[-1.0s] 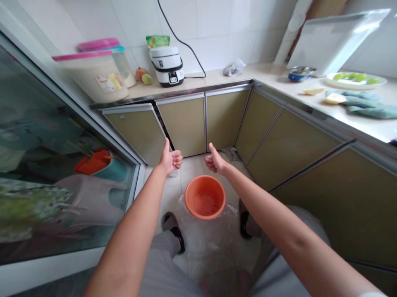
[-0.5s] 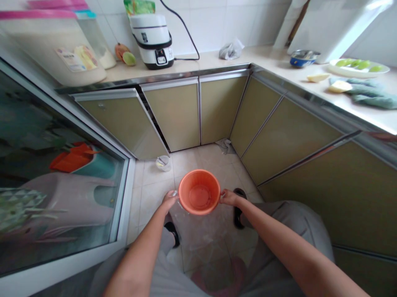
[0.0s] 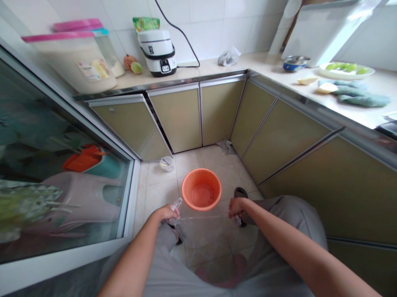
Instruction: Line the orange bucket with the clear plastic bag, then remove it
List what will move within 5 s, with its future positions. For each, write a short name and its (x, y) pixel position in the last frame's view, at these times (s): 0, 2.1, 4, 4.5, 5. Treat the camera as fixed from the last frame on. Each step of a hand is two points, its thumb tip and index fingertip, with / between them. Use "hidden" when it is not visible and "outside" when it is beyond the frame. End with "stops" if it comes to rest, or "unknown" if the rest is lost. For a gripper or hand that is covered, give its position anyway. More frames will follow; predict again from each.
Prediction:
clear plastic bag: (206, 240) (200, 187) (194, 178) (200, 186) (198, 189)
left hand: (180, 220)/(178, 214) (168, 172)/(166, 159) (180, 183)/(179, 178) (177, 191)/(174, 183) (169, 190)/(165, 190)
right hand: (230, 218)/(231, 214) (239, 146)/(239, 155) unknown

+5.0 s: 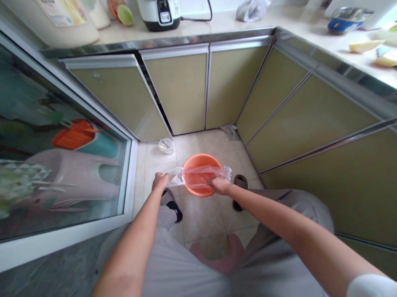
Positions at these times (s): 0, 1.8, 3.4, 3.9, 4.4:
left hand: (168, 174)/(163, 174) (184, 186)/(185, 188) (179, 178)/(180, 156) (181, 186)/(188, 171) (179, 174)/(179, 169)
right hand: (211, 185)/(209, 187) (228, 186)/(223, 187) (220, 165)/(216, 152) (218, 172)/(212, 165) (227, 171)/(222, 164)

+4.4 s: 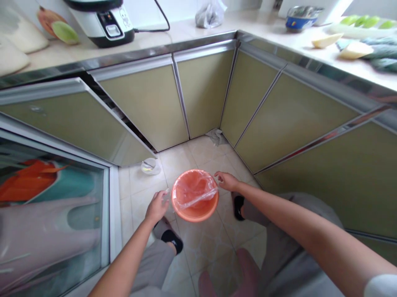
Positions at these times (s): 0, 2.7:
left hand: (168, 201)/(168, 194) (178, 221)/(181, 220)

